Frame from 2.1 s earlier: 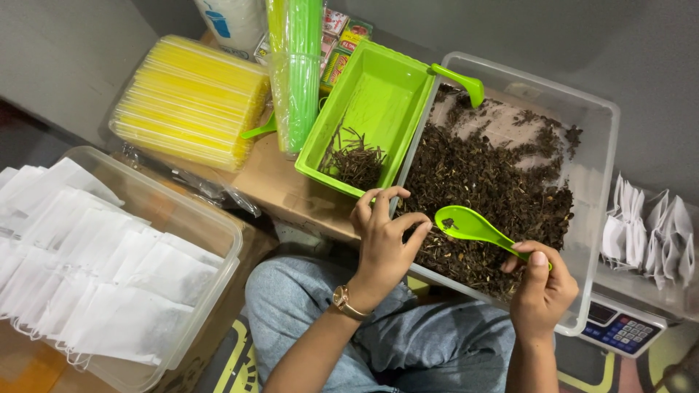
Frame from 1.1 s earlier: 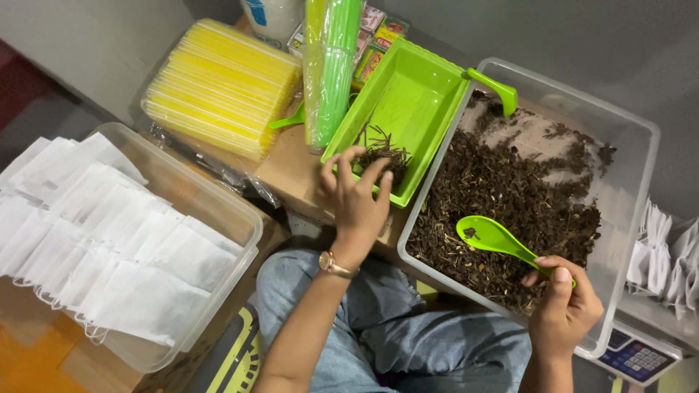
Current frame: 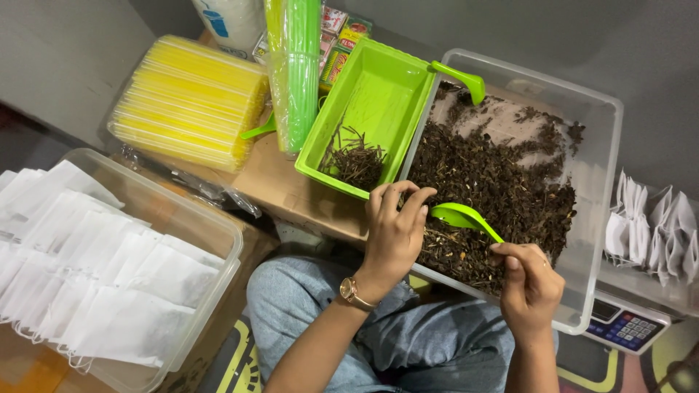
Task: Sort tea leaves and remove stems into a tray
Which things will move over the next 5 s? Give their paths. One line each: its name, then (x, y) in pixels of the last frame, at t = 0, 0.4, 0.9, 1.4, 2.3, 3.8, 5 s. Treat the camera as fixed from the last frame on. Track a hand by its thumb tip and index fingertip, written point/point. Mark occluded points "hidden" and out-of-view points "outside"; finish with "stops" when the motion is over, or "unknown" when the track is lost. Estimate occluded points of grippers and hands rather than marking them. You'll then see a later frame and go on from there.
green plastic spoon: (473, 219) (473, 221) (476, 228) (473, 236) (474, 237) (480, 228) (492, 218)
left hand: (421, 209)/(432, 190) (421, 209)/(432, 192) (425, 211)/(432, 196) (430, 242)/(428, 236) (431, 243)/(426, 241) (434, 238)/(432, 234) (356, 172)/(354, 153)
right hand: (510, 257)/(495, 250) (513, 248)/(497, 242) (528, 249)/(507, 248) (523, 250)/(503, 249) (524, 251)/(504, 250) (528, 250)/(508, 247) (544, 250)/(524, 243)

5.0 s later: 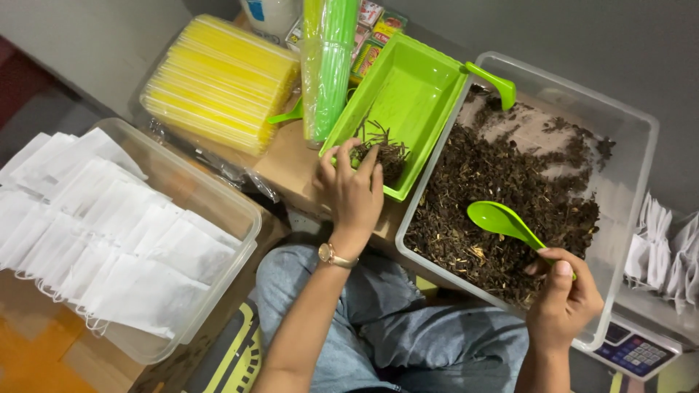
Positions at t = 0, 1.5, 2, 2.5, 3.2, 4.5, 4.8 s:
green plastic spoon: (511, 225) (520, 277) (521, 274) (518, 274) (523, 265) (513, 255) (474, 292)
left hand: (378, 166)/(378, 147) (472, 253)/(466, 247) (475, 245)/(473, 234) (483, 254)/(467, 248) (467, 234)/(459, 224) (433, 204)/(440, 183) (432, 203)/(443, 184)
right hand: (562, 261)/(542, 253) (579, 300)/(551, 305) (582, 304)/(560, 302) (580, 308)/(555, 305) (587, 301)/(560, 296) (562, 323)/(554, 293) (504, 364)/(498, 335)

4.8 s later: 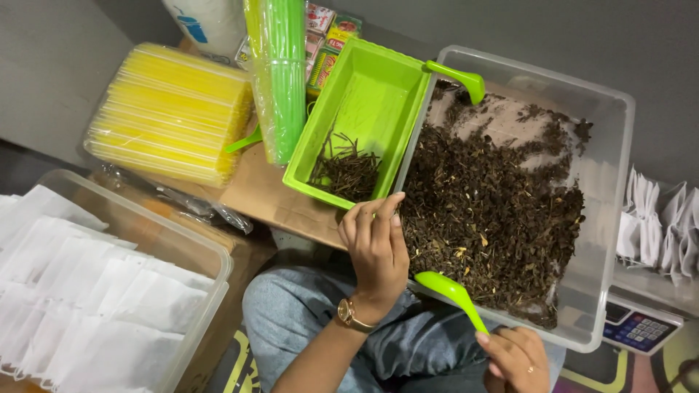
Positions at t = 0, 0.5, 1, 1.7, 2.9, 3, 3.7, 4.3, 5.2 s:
green plastic spoon: (457, 294) (483, 251) (485, 257) (491, 232) (466, 230) (476, 216) (493, 253) (507, 247) (457, 232)
left hand: (392, 217)/(402, 195) (394, 214)/(406, 196) (392, 217)/(403, 197) (388, 214)/(401, 196) (382, 209)/(394, 190) (381, 208)/(393, 190) (387, 215)/(393, 194) (388, 215)/(395, 195) (397, 217)/(408, 210)
right hand: (493, 366)/(484, 335) (495, 310)/(500, 290) (557, 282)/(531, 270) (532, 257)/(523, 243) (508, 253)/(501, 241) (520, 235)/(513, 225) (568, 259)/(543, 251) (544, 261)/(529, 251) (498, 265)/(487, 252)

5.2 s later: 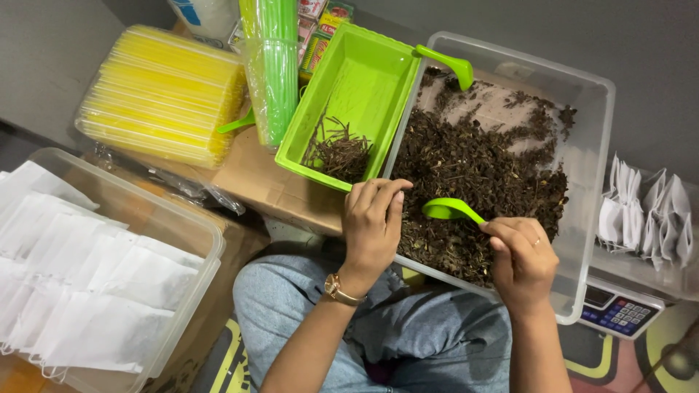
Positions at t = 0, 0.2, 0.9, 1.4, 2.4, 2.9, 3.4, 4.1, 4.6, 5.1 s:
green plastic spoon: (457, 209) (452, 217) (460, 231) (458, 272) (480, 201) (522, 237) (509, 254) (497, 245) (511, 230) (558, 267)
right hand: (495, 237)/(484, 227) (495, 235)/(481, 229) (509, 222)/(489, 227) (472, 328)/(474, 307) (513, 225)/(511, 219) (572, 271)/(565, 263) (544, 262)/(543, 270) (550, 240)/(533, 242) (550, 267)/(551, 261) (575, 253)/(589, 279)

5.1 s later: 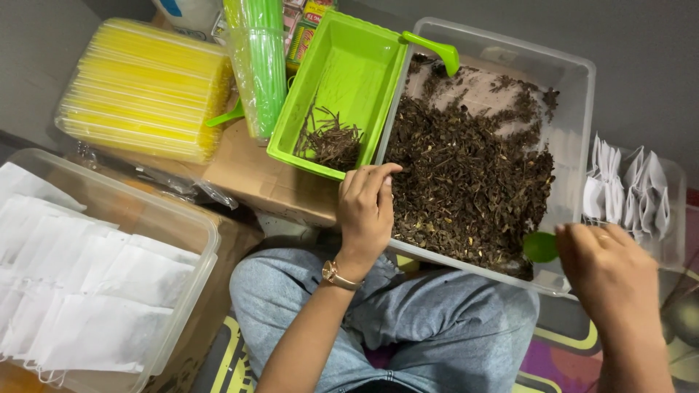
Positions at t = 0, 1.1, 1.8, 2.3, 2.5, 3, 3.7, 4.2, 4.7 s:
green plastic spoon: (545, 246) (472, 233) (476, 194) (525, 217) (530, 241) (456, 218) (456, 216) (457, 217) (468, 212)
left hand: (387, 179)/(397, 167) (387, 177)/(397, 166) (386, 176)/(397, 165) (385, 176)/(397, 166) (385, 177)/(396, 166) (384, 177)/(395, 166) (387, 179)/(395, 169) (394, 181)/(397, 168) (428, 192)/(418, 197)
right hand: (561, 231)/(575, 256) (484, 218)/(464, 226) (536, 162)/(515, 186) (606, 178)/(576, 209) (593, 198)/(571, 224) (481, 219)/(489, 243) (499, 227)/(486, 237) (521, 226)/(493, 233) (528, 228)/(500, 229)

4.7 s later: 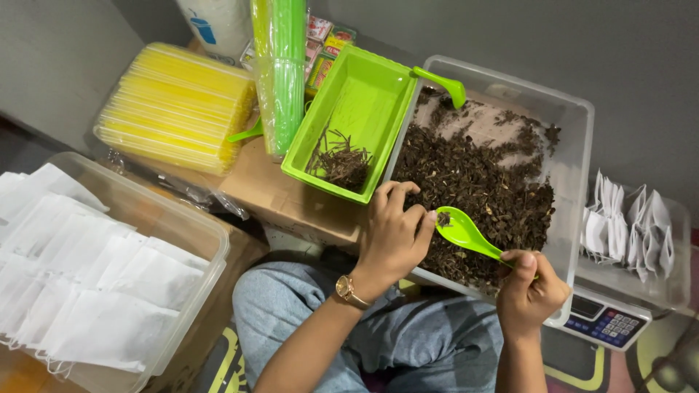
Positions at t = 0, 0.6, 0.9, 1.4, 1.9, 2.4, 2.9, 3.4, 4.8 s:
left hand: (434, 214)/(424, 220) (434, 223)/(427, 220) (432, 225)/(426, 221) (371, 182)/(362, 179) (339, 174)/(337, 165) (441, 240)/(446, 226) (427, 250)/(443, 241) (430, 243)/(434, 242) (423, 232)/(444, 221)
right hand: (530, 255)/(503, 255) (527, 254)/(501, 254) (525, 254)/(503, 253) (530, 249)/(507, 247) (529, 250)/(505, 248) (535, 256)/(508, 256) (532, 257)/(502, 259) (528, 255)/(503, 257) (511, 255)/(491, 254)

